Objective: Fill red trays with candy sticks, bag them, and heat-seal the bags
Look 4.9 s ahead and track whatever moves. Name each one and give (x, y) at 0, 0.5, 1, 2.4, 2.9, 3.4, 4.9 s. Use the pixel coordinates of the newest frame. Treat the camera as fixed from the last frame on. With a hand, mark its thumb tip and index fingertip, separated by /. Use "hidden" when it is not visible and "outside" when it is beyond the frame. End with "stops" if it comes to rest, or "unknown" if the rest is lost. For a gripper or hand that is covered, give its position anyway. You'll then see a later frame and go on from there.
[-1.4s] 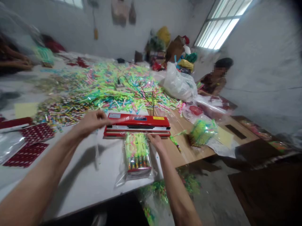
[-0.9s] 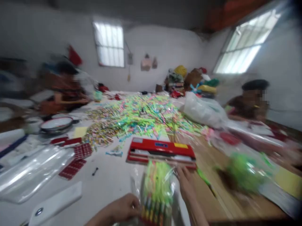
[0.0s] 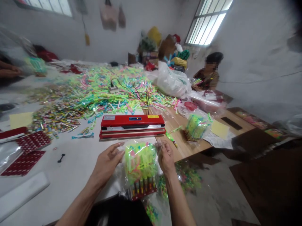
clear bag of candy sticks in a red tray: (141, 169) (138, 162) (136, 159) (197, 130) (196, 128) (201, 130) (193, 127)
left hand: (125, 150)/(123, 145) (121, 140)/(116, 142) (116, 138)/(111, 139) (192, 112)/(191, 114) (190, 114)/(191, 115) (200, 127)/(198, 127) (173, 131)/(171, 130)
right hand: (161, 145)/(160, 145) (155, 142)/(153, 135) (161, 132)/(162, 133) (216, 131)/(214, 133) (183, 144)/(180, 138) (201, 144)/(214, 141) (190, 160)/(191, 156)

